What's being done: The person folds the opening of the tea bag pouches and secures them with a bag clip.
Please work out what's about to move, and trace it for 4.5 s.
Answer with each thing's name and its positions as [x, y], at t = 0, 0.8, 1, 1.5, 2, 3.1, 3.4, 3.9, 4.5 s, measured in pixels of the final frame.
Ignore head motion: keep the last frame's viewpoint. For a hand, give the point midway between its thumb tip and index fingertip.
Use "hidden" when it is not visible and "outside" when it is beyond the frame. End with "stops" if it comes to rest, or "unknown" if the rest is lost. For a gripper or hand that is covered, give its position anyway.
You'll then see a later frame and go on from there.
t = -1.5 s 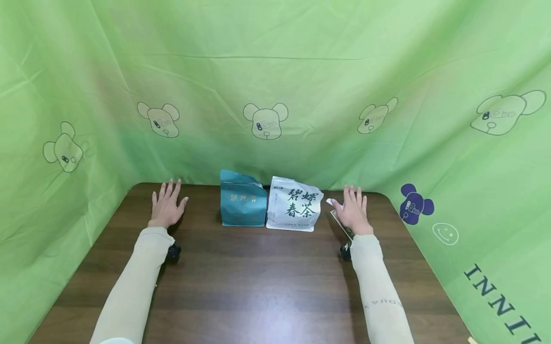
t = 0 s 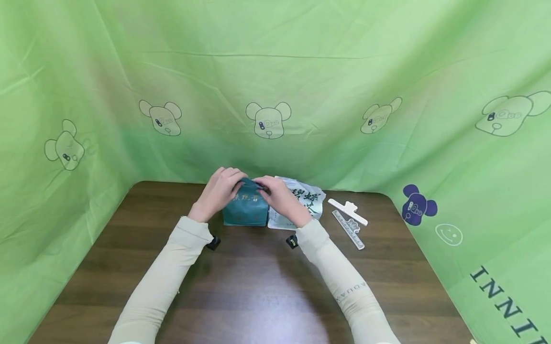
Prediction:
teal tea pouch: [244, 202] [241, 215] stops
left hand: [260, 181] [255, 190] [256, 194] [258, 194] [272, 202] stops
right hand: [268, 186] [265, 195] [266, 199] [269, 203] stops

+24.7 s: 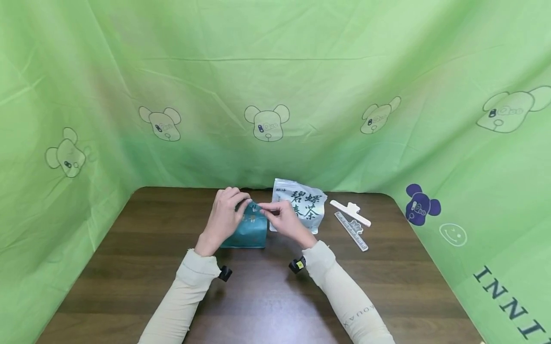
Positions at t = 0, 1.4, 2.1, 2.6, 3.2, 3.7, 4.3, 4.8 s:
right hand: [273, 209] [265, 201] [265, 203] [268, 206] [269, 208] [270, 208] stops

